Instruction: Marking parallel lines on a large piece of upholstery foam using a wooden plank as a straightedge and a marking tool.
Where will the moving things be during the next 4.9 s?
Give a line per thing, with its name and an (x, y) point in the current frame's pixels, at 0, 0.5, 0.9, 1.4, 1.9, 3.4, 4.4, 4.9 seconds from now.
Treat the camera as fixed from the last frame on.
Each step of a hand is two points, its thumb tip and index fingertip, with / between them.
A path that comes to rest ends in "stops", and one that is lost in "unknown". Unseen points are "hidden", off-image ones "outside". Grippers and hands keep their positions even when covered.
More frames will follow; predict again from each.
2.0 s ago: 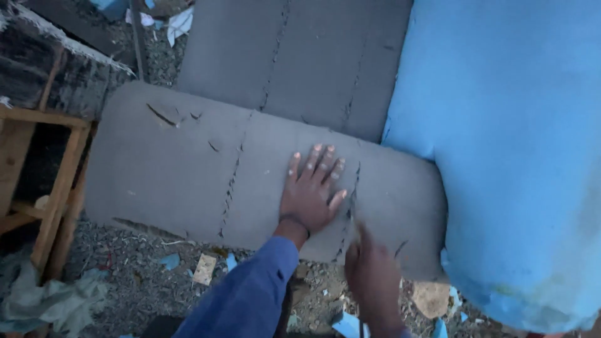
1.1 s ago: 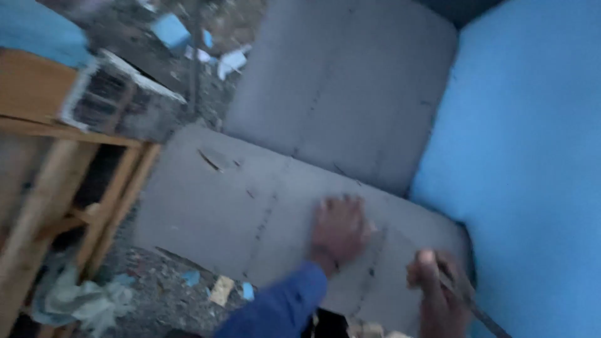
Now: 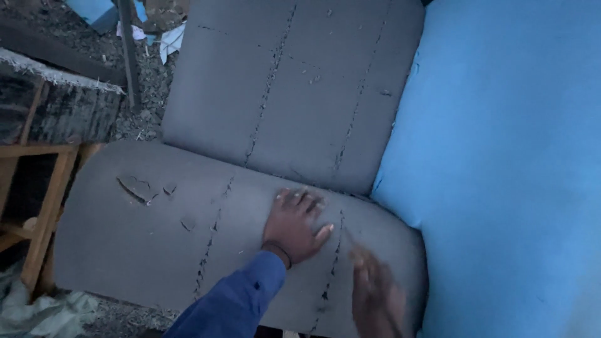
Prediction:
long thin metal hacksaw blade: (377, 282) (409, 254) (380, 184) (362, 186) (380, 182) (400, 237) (374, 318) outside
left hand: (332, 228)/(323, 200) (330, 207)/(316, 198) (327, 210)/(315, 197) (326, 216)/(313, 197) (326, 214)/(313, 200) (333, 208)/(319, 198) (210, 205)/(190, 180) (200, 219)/(181, 187)
right hand: (356, 273)/(352, 252) (371, 243)/(377, 225) (354, 178)/(345, 191) (343, 182)/(335, 189) (352, 181)/(345, 189) (366, 214)/(366, 219) (354, 288)/(347, 282) (345, 310)/(347, 295)

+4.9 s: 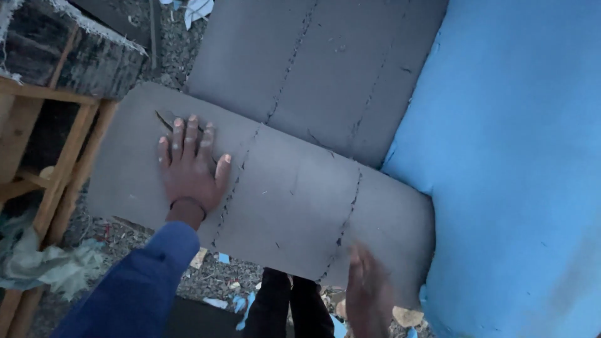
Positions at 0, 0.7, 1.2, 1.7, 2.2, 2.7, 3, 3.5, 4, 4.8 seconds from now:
long thin metal hacksaw blade: (373, 289) (341, 312) outside outside outside outside outside outside outside outside
left hand: (228, 155)/(212, 125) (231, 154)/(213, 123) (260, 257)/(257, 242) outside outside outside outside outside outside unknown
right hand: (355, 255)/(356, 247) (330, 291)/(332, 274) outside outside outside outside outside outside outside unknown

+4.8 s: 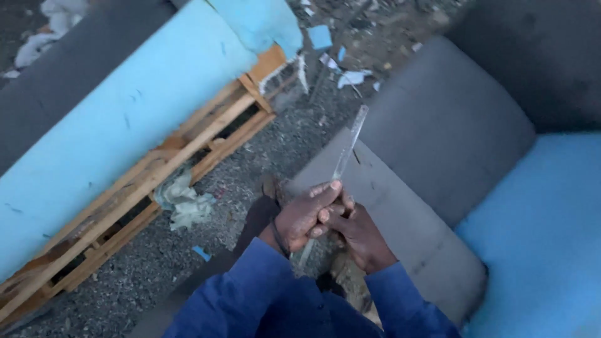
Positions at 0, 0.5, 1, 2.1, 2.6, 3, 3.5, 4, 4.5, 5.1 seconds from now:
long thin metal hacksaw blade: (333, 186) (251, 22) outside outside outside outside outside outside outside outside
left hand: (341, 179)/(353, 203) outside/(260, 31) outside outside outside outside outside outside outside outside
right hand: (315, 206)/(310, 216) (246, 47)/(245, 52) outside outside outside outside outside outside outside outside

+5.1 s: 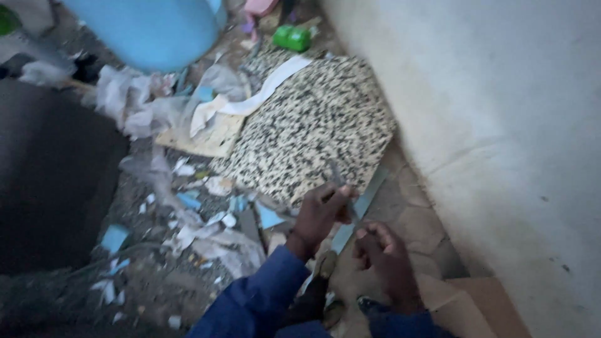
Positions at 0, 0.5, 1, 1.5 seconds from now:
long thin metal hacksaw blade: (359, 225) (336, 232) (330, 230) (319, 235)
left hand: (348, 187)/(357, 196) (325, 198)/(330, 211) (317, 197)/(320, 214) (309, 207)/(311, 223)
right hand: (360, 231)/(359, 240) (339, 236)/(338, 250) (333, 235)/(332, 243) (325, 244)/(322, 249)

